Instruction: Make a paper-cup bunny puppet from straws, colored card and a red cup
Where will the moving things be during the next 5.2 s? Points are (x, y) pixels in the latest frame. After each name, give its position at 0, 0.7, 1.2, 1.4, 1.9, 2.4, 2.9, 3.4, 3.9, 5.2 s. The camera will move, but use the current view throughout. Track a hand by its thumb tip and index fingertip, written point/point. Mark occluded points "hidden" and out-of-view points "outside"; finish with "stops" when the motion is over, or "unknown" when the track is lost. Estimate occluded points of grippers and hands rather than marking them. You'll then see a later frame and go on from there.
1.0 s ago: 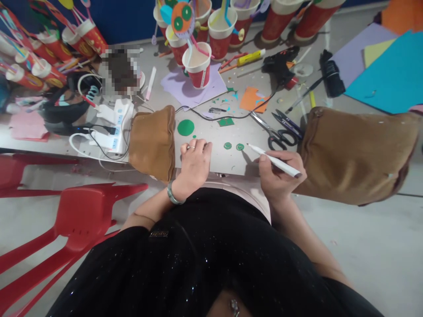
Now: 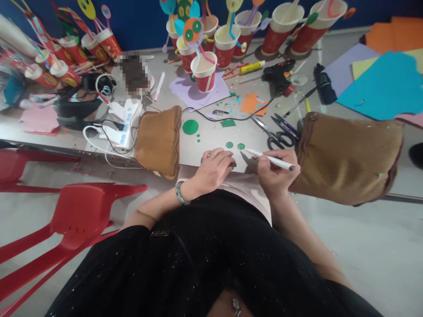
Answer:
white marker pen: (264, 158) (264, 152) (269, 156) (267, 156) (263, 174) (263, 178) (282, 112) (276, 115) stops
dark marker cap: (232, 164) (235, 163) (232, 160) (234, 166) (231, 181) (234, 182) (258, 138) (278, 99) stops
black hot glue gun: (278, 76) (278, 76) (278, 76) (278, 76) (278, 76) (278, 76) (278, 76) (275, 73) (287, 53) (264, 84)
left hand: (230, 165)/(233, 164) (233, 164)/(236, 164) (233, 162)/(234, 161) (238, 171)/(238, 167) (231, 179)/(246, 164) (234, 181)/(248, 158) (229, 161)/(230, 154) (228, 155)/(229, 146) (239, 147)/(239, 143) (242, 145)/(232, 137)

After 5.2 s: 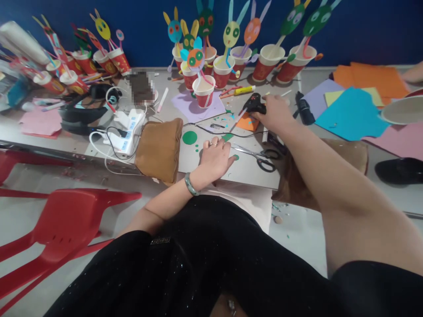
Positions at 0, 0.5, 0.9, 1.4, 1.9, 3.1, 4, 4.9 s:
black hot glue gun: (255, 105) (255, 110) (255, 110) (255, 110) (255, 110) (280, 86) (266, 127) (255, 133)
black-handled scissors: (258, 157) (256, 154) (262, 149) (262, 149) (262, 149) (262, 149) (262, 149) hidden
angular green card scrap: (227, 137) (223, 137) (209, 140) (204, 142) stops
left hand: (236, 156)/(228, 149) (229, 156)/(224, 141) (223, 160)/(209, 145) (229, 184)/(226, 167) (224, 164)/(226, 168) (233, 177)/(236, 151) (234, 159)/(227, 153) (226, 161)/(221, 157)
right hand: (249, 112)/(263, 99) (251, 151)/(254, 148) (232, 167)/(232, 158) (243, 181)/(239, 178) (244, 162)/(239, 165) (274, 99)/(283, 84) (261, 142)/(271, 143) unknown

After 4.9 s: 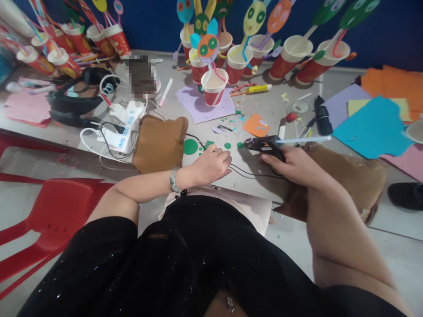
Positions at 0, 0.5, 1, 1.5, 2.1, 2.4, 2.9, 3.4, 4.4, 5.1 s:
black hot glue gun: (268, 144) (261, 147) (261, 146) (261, 145) (262, 145) (269, 140) (250, 146) (247, 145) (247, 145) (263, 145)
left hand: (230, 168)/(224, 162) (239, 180)/(238, 158) (242, 183)/(239, 159) (241, 184)/(238, 159) (241, 183)/(238, 159) (240, 185)/(239, 159) (234, 182)/(230, 156) stops

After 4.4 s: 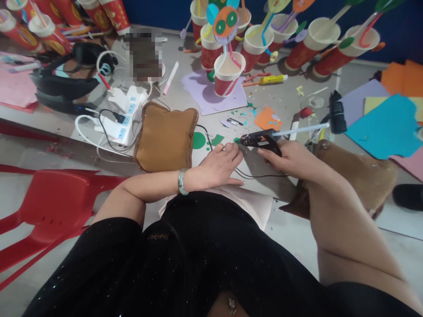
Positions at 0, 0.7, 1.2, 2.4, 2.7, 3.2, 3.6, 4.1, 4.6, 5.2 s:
black hot glue gun: (262, 141) (281, 141) (296, 146) (302, 147) (301, 144) (307, 137) stops
small green card circle: (250, 141) (250, 141) (250, 141) (250, 141) (250, 141) (250, 141) (241, 139) (238, 140) stops
left hand: (241, 181)/(238, 151) (241, 181)/(237, 151) (238, 183)/(233, 154) (232, 139)/(233, 136) (233, 139)/(232, 136) (229, 141)/(232, 137) (229, 140)/(232, 136) (227, 139)/(233, 141) (229, 137)/(236, 142) (232, 134)/(231, 140)
right hand: (254, 150)/(267, 155) (269, 152)/(278, 159) (285, 159)/(304, 143) (290, 152)/(318, 129) (291, 150)/(314, 128) (266, 144)/(264, 133) (238, 142)/(239, 135) stops

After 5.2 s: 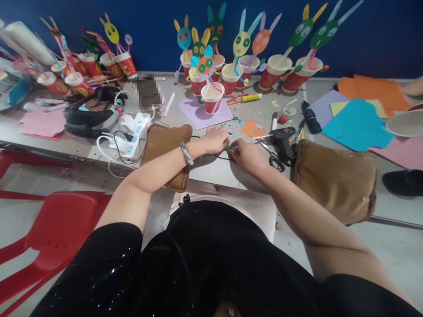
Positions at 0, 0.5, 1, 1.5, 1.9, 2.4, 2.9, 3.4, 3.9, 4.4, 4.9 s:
small green card circle: (227, 148) (228, 149) (228, 149) (236, 148) (234, 144) (236, 132) (245, 131) (244, 133) stops
small green card circle: (231, 149) (231, 149) (232, 149) (238, 154) (234, 136) (241, 124) (248, 125) (248, 126) (248, 128) stops
left hand: (224, 143)/(224, 148) (224, 144)/(224, 149) (225, 145)/(225, 148) (224, 147)/(229, 154) (223, 137)/(227, 142) (231, 124)/(236, 123) (236, 124)/(241, 123) (236, 126)/(242, 123) (236, 128)/(243, 124) (237, 129)/(242, 126) (239, 130)/(244, 127)
right hand: (230, 150)/(231, 146) (231, 151)/(231, 146) (231, 151)/(230, 146) (240, 146)/(242, 147) (237, 144)/(239, 139) (232, 141)/(246, 133) (238, 139)/(243, 133) (240, 138)/(248, 136) (236, 142)/(247, 135) (241, 138)/(247, 138) (244, 141)/(250, 135)

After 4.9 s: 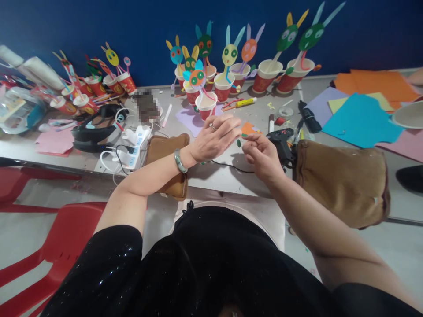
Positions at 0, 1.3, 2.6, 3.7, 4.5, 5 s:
small green card circle: (245, 136) (244, 134) (252, 132) (252, 124) (249, 125) (250, 110)
left hand: (233, 137)/(239, 132) (233, 134)/(237, 131) (229, 145)/(229, 147) (239, 145)/(241, 142) (240, 143)/(237, 143) (230, 143)/(229, 144)
right hand: (239, 147)/(246, 140) (240, 146)/(246, 147) (250, 133)/(262, 137) (250, 123)/(269, 130) (246, 124)/(266, 131) (244, 110)/(257, 115)

